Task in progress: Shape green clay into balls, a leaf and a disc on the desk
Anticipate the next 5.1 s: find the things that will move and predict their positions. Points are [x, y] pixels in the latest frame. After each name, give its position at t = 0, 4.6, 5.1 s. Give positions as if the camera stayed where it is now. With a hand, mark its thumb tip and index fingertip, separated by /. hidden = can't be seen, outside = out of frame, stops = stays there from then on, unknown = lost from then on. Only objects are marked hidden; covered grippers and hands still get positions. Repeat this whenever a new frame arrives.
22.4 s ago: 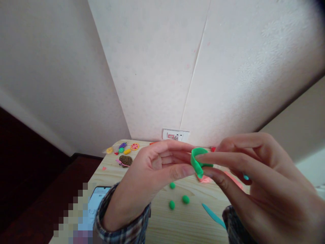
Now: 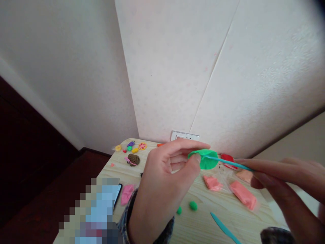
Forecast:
flattened green clay piece: [205, 159] [199, 154] [201, 155]
left hand: [201, 155]/[213, 149] [203, 154]/[199, 145] [205, 156]/[202, 146]

